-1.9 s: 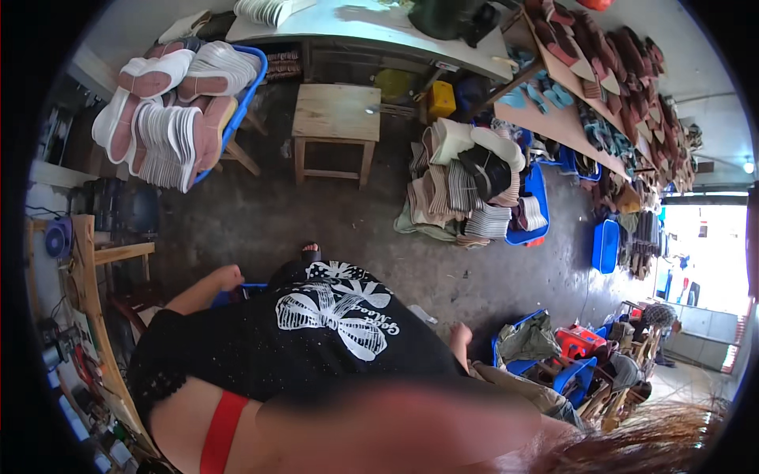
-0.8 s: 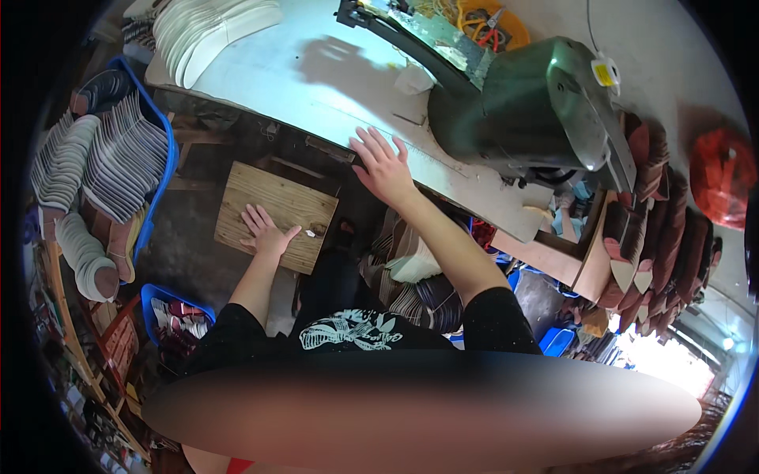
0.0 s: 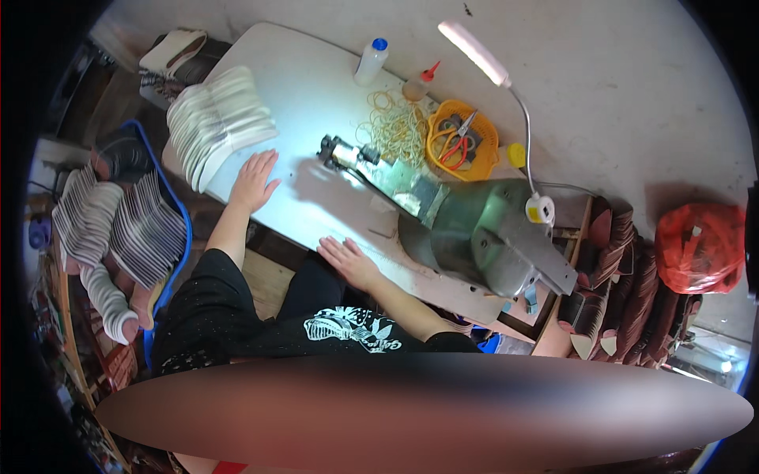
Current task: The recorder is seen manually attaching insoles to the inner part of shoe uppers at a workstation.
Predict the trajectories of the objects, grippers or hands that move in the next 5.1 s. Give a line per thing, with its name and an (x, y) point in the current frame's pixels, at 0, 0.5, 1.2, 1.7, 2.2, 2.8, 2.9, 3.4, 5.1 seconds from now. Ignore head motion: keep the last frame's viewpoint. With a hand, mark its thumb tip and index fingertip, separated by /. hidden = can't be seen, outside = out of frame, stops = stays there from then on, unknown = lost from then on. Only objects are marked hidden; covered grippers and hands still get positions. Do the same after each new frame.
stack of white-edged insoles: (218, 122) (218, 122) (218, 122) (218, 122) (218, 122) (222, 122) (230, 136) (230, 145) (225, 135)
thin rubber band: (221, 123) (221, 123) (221, 123) (221, 123) (221, 123) (223, 112) (218, 119) (241, 74) (359, 96)
left hand: (276, 182)/(275, 155) (273, 189)/(274, 160) (290, 183)/(286, 153) (292, 180)/(288, 152) (286, 176)/(283, 147) (218, 92)/(204, 86) (217, 107)/(205, 103) (212, 124)/(197, 117) (291, 187)/(299, 164)
right hand: (340, 268)/(322, 248) (336, 273)/(320, 253) (355, 269)/(337, 252) (294, 222)/(296, 209) (293, 234)/(294, 229) (241, 145)/(243, 136) (230, 124)/(233, 114) (245, 74)/(253, 76) (362, 61)/(368, 63)

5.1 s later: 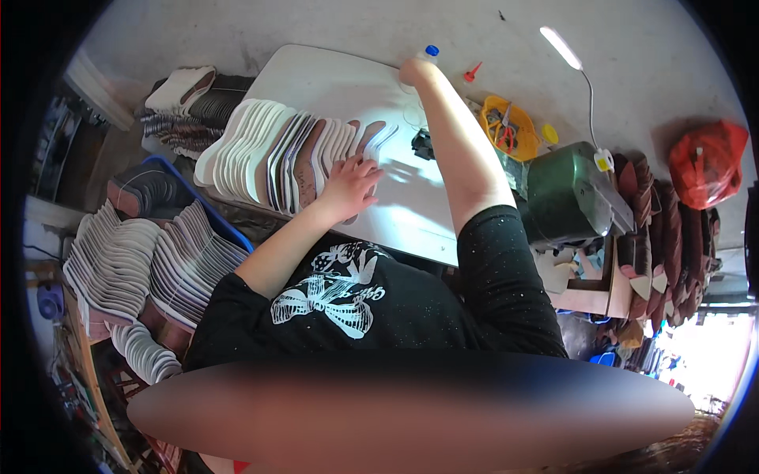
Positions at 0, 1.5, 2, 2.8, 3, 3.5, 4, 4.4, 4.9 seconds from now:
brown insole with white edging: (372, 148) (372, 148) (384, 162) (436, 230) (409, 210) (417, 181) (411, 166) (420, 161) (428, 159)
right hand: (406, 78)/(410, 80) (371, 216)/(367, 217) (382, 194)/(373, 200) (446, 253)/(448, 262) (441, 249)/(443, 252) (417, 179)/(397, 180) (409, 191)/(402, 194) (424, 178)/(414, 184) (431, 167)/(423, 177)

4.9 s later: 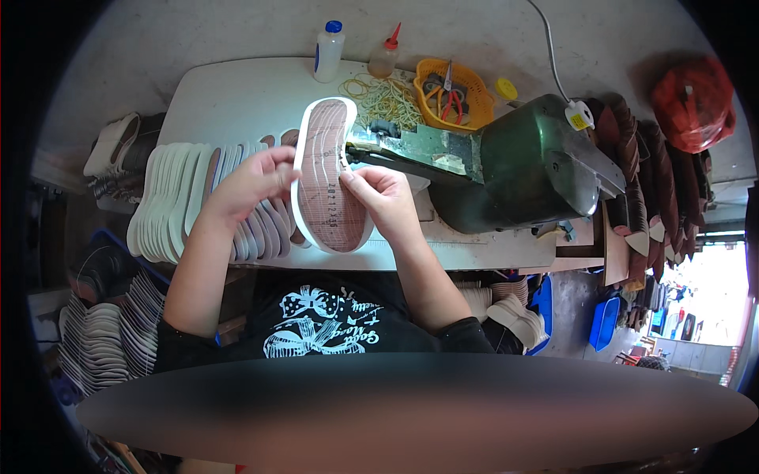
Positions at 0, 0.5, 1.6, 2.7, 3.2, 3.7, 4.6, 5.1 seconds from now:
brown insole with white edging: (326, 175) (340, 161) (341, 144) (313, 138) (329, 186) (352, 178) (351, 137) (335, 131)
left hand: (305, 173)/(312, 168) (342, 130)/(346, 130) (352, 126)/(364, 87) (336, 133)/(329, 134) (351, 152)/(329, 173) (349, 150)/(326, 162) (354, 118)/(370, 88) (351, 132)/(338, 130)
right hand: (346, 176)/(341, 188) (363, 156)/(353, 168) (369, 158)/(354, 159) (363, 145)/(339, 154) (352, 175)/(342, 178) (361, 173)/(349, 179) (358, 155)/(342, 161) (369, 143)/(344, 154)

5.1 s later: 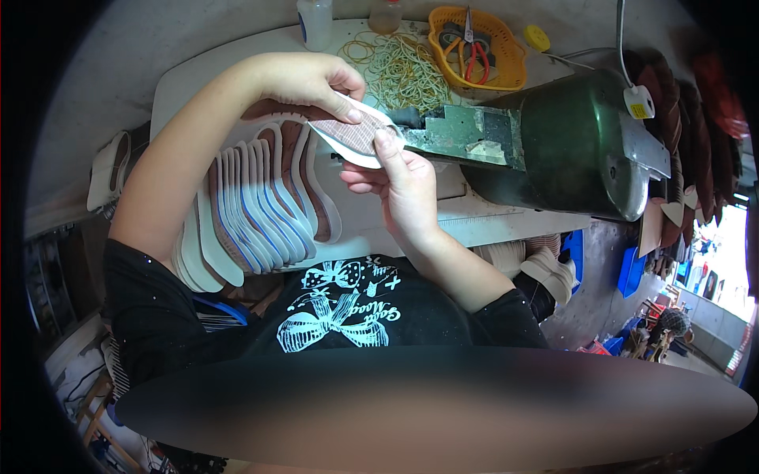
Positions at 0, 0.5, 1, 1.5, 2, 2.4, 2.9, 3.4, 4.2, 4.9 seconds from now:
brown insole with white edging: (342, 126) (316, 206) (411, 213) (329, 188) (359, 209) (344, 195) stops
brown insole with white edging: (324, 190) (324, 190) (324, 190) (324, 190) (324, 190) (321, 189) (316, 230) (325, 213) (349, 176) (376, 141)
left hand: (362, 124)/(345, 120) (356, 135)/(341, 146) (371, 122)/(338, 155) (312, 51)/(303, 93) (312, 206)/(298, 178) (314, 210)/(295, 176) (308, 213)/(307, 174) (338, 213)/(323, 183) (331, 132)/(334, 115) (381, 83)/(350, 74)
right hand: (386, 135)/(358, 148) (384, 136)/(361, 144) (397, 224)/(384, 209) (330, 210)/(328, 207) (378, 211)/(390, 200) (333, 223)/(342, 212) (396, 259)/(358, 249) (344, 245)/(346, 243) (384, 226)/(377, 224) (389, 185)/(375, 178)

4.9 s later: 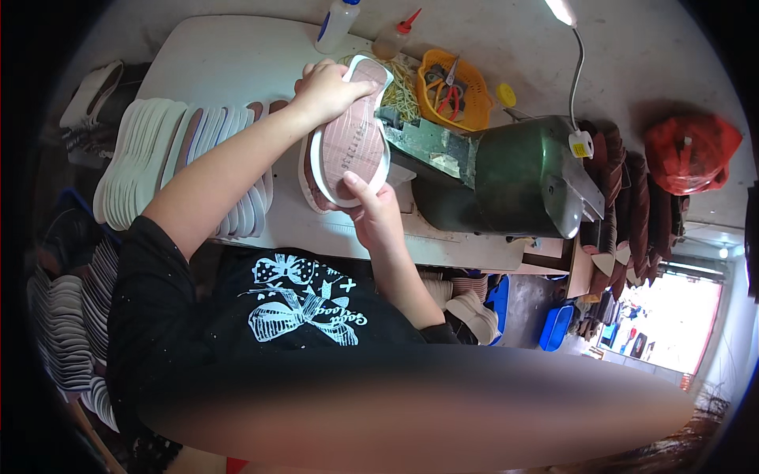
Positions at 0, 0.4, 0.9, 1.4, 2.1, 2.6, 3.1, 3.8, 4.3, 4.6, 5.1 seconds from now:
brown insole with white edging: (353, 136) (348, 126) (338, 112) (313, 115) (343, 176) (348, 148) (351, 121) (343, 110) (288, 131) (334, 170) (331, 149)
left hand: (373, 90)/(347, 79) (372, 87)/(360, 62) (357, 110)/(341, 102) (345, 107)/(327, 105) (359, 122)/(323, 147) (359, 111)/(326, 122) (356, 79)/(319, 66) (350, 107)/(340, 100) (343, 120)/(320, 123) (360, 117)/(332, 138) (343, 50)/(315, 77)
right hand: (359, 170)/(345, 164) (355, 141)/(336, 140) (367, 134)/(347, 132) (375, 126)/(345, 130) (356, 166)/(345, 168) (334, 205)/(323, 206) (356, 147)/(337, 150) (371, 127)/(341, 132) (372, 125)/(347, 130) (343, 183)/(332, 188) (330, 176)/(323, 184)

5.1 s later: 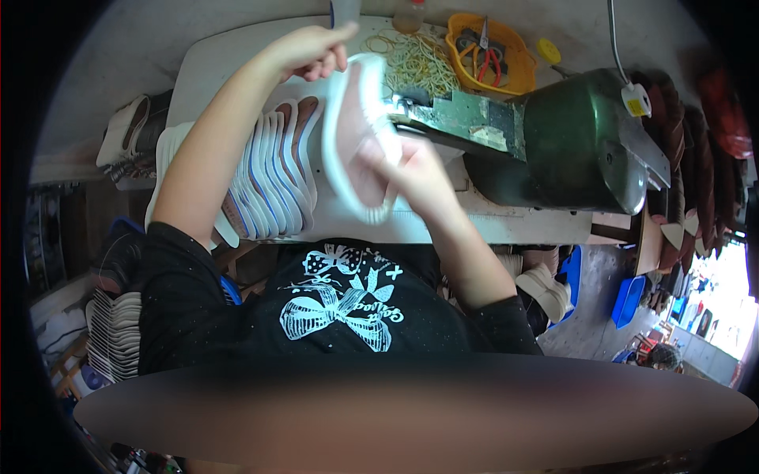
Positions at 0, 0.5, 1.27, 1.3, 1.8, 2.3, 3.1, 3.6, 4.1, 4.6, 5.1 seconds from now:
brown insole with white edging: (359, 140) (350, 168) stops
brown insole with white edging: (308, 154) (308, 154) (287, 215) (288, 215) (329, 216) (326, 181) (325, 192) (317, 159) (379, 135) (380, 118) (367, 101)
left hand: (352, 35)/(332, 68) (291, 149)/(275, 124) (264, 163)/(265, 143) (255, 166)/(264, 147) (333, 172)/(339, 167) (350, 183)/(333, 149) (356, 185)/(351, 148) (328, 134)/(324, 116) (379, 81)/(368, 71) (378, 65)/(370, 69) (376, 101)/(379, 79)
right hand: (362, 169)/(358, 176) (347, 199)/(357, 167) (353, 251)/(349, 242) (358, 252)/(353, 243) (353, 221)/(336, 170) (348, 210)/(356, 210) (353, 210)/(350, 204) (359, 208)/(357, 203) (401, 170)/(388, 174) (381, 166)/(366, 166) (381, 120)/(359, 126)

